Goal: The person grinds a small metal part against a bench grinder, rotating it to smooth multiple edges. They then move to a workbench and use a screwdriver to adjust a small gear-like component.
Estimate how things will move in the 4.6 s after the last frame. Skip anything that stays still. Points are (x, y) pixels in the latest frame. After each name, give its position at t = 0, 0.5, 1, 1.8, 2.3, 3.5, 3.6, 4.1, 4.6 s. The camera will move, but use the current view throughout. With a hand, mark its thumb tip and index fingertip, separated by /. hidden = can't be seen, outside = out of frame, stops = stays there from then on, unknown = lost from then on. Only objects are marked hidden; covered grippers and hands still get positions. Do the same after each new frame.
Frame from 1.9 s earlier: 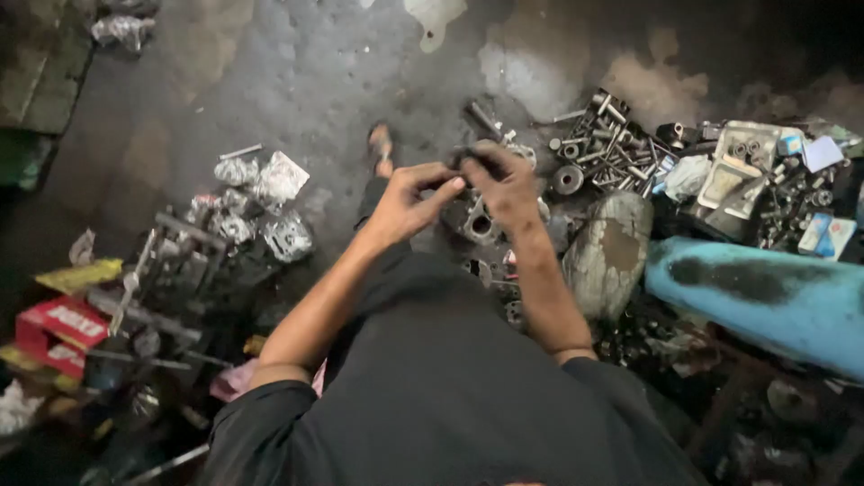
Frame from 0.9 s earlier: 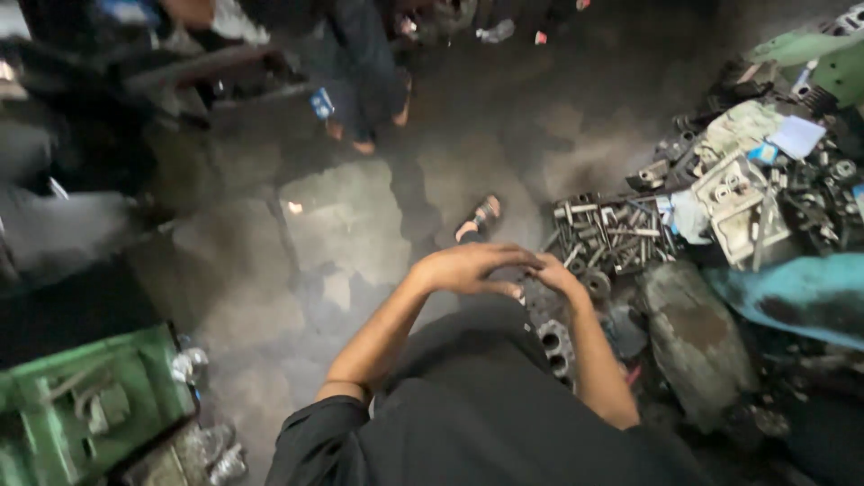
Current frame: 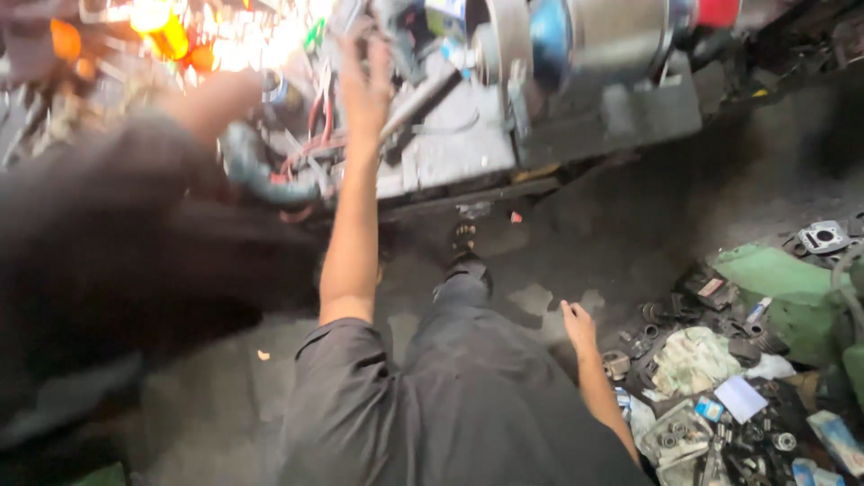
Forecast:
small metal drill bit: (572, 309) (644, 247) (741, 162) (711, 111) (704, 105) (713, 97) (710, 96) (693, 87) (694, 86)
right hand: (551, 281)/(555, 295) (630, 210)/(627, 232) (723, 130)/(723, 131) (718, 114)/(716, 107) (706, 112)/(705, 103) (728, 85)/(724, 86) (725, 87)/(721, 88) (704, 81)/(702, 79) (698, 74)/(698, 76)

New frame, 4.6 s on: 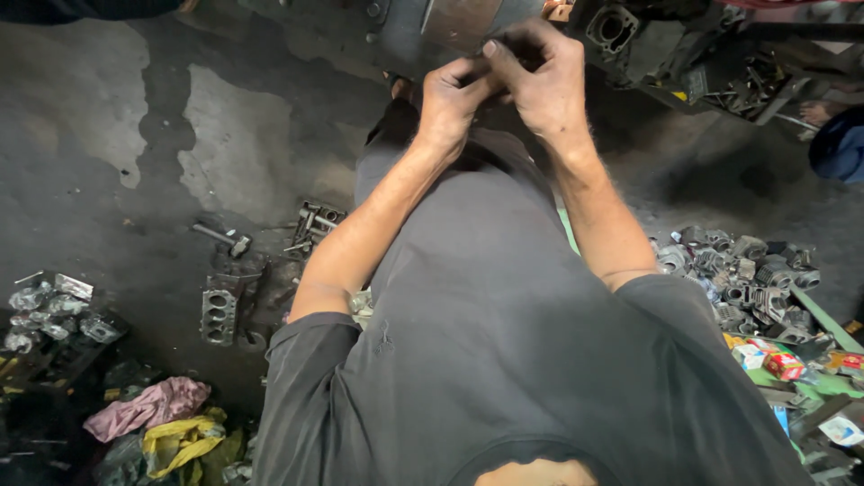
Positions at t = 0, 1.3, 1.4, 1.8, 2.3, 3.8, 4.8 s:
small metal drill bit: (483, 57) (493, 50) (493, 49) (491, 50) (527, 126) (498, 59) (500, 60)
left hand: (505, 64)/(512, 62) (512, 46)/(517, 35) (511, 46)/(516, 34) (509, 50)/(513, 47) (516, 131)/(517, 112) (504, 62)/(508, 53) (508, 74)/(503, 66)
right hand: (490, 46)/(496, 47) (491, 34)/(500, 27) (490, 34)/(499, 29) (493, 38)/(500, 33) (521, 129)/(527, 117) (495, 42)/(502, 38) (503, 50)/(510, 45)

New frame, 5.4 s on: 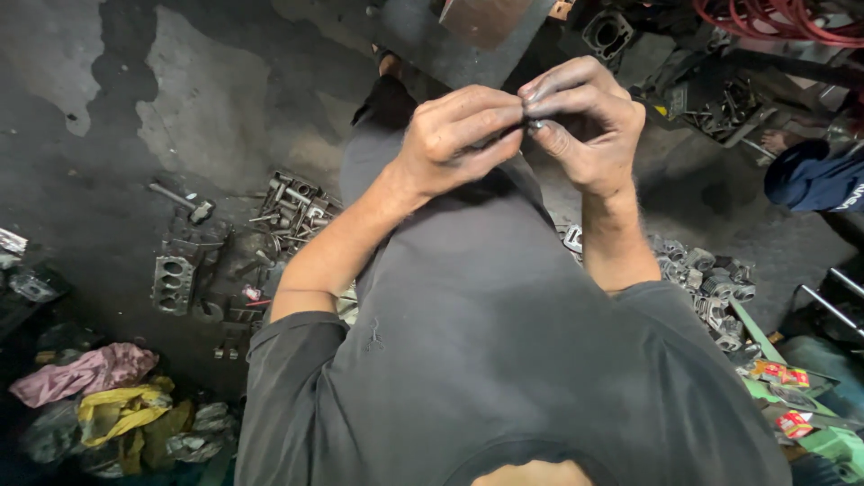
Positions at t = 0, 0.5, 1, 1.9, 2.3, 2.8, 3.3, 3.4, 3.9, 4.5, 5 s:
small metal drill bit: (531, 123) (516, 82) (509, 59) (509, 60) (509, 59) (540, 118) (528, 71) (521, 60) stops
left hand: (519, 130)/(518, 109) (511, 110)/(509, 89) (511, 74)/(516, 64) (515, 58)/(522, 43) (511, 66)/(513, 51) (522, 119)/(528, 99) (518, 100)/(514, 76) (518, 94)/(512, 72) (508, 70)/(513, 58) (506, 64)/(513, 49) (508, 63)/(511, 53)
right hand: (526, 124)/(536, 108) (514, 89)/(529, 76) (505, 41)/(513, 41) (508, 31)/(507, 24) (511, 40)/(514, 39) (534, 123)/(541, 102) (520, 82)/(539, 68) (517, 69)/(535, 58) (507, 39)/(512, 41) (501, 31)/(505, 32) (507, 31)/(508, 29)

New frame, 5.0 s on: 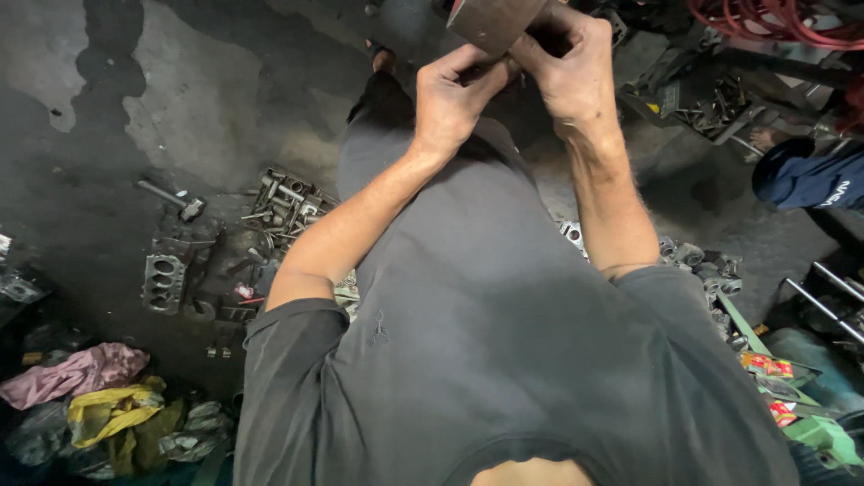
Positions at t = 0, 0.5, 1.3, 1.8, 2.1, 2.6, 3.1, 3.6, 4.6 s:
small metal drill bit: (517, 65) (539, 117) (505, 69) (510, 70) (511, 69) (514, 68) (538, 138) (527, 95) (511, 64)
left hand: (510, 66)/(513, 56) (520, 122)/(523, 104) (510, 85)/(513, 74) (507, 73)/(513, 55) (509, 70)/(516, 51) (514, 68)/(519, 53) (516, 143)/(526, 116) (512, 115)/(515, 92) (508, 70)/(512, 55)
right hand: (510, 34)/(511, 33) (528, 118)/(535, 103) (509, 57)/(516, 55) (502, 43)/(508, 43) (506, 41)/(511, 39) (512, 43)/(518, 40) (532, 139)/(540, 120) (521, 103)/(539, 89) (508, 42)/(509, 41)

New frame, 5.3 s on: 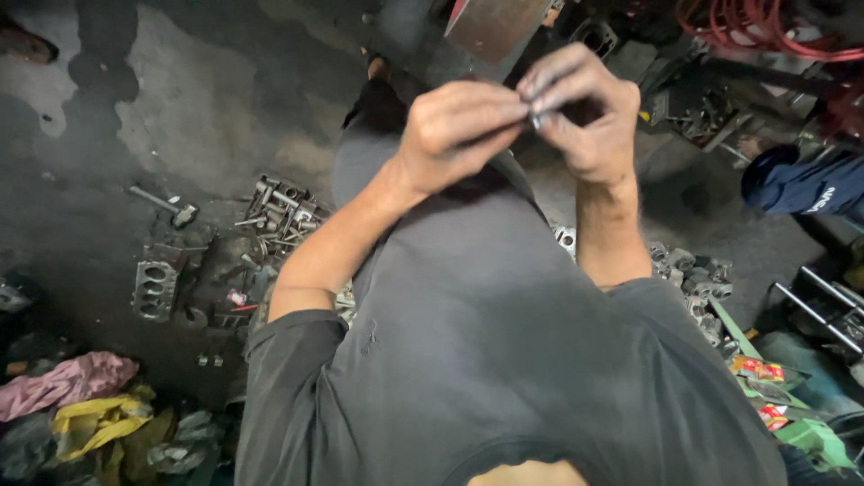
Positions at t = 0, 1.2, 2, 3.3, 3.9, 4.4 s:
small metal drill bit: (533, 117) (509, 70) stops
left hand: (511, 126)/(514, 104) (511, 87)/(510, 74) (503, 73)/(505, 63) (501, 98)/(503, 80) (499, 67)/(501, 59) (500, 68)/(503, 61)
right hand: (529, 111)/(537, 99) (509, 58)/(519, 57) (504, 45)/(501, 39) (506, 81)/(520, 73) (500, 47)/(499, 44) (500, 47)/(500, 44)

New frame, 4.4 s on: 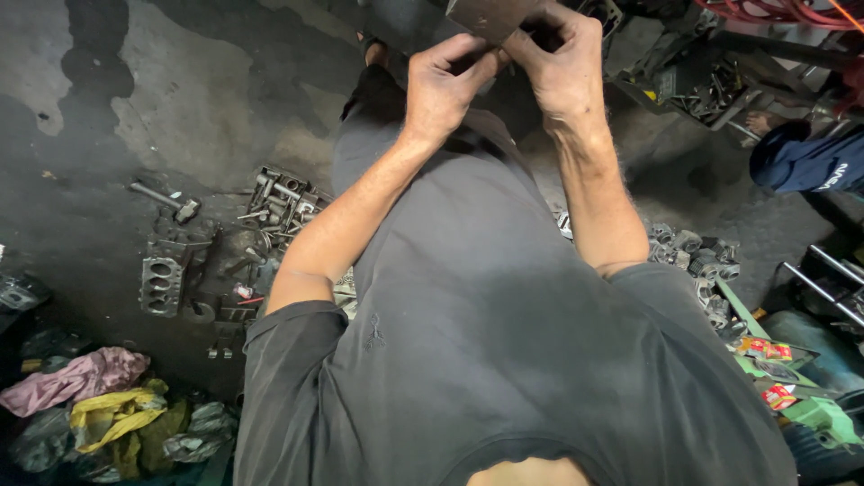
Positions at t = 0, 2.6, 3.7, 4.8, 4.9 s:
small metal drill bit: (506, 55) hidden (570, 174) (471, 133) (469, 130)
left hand: (502, 52)/(505, 44) (502, 169)/(522, 137) (559, 174)/(560, 164) (464, 144)/(449, 132) (458, 139)/(445, 125)

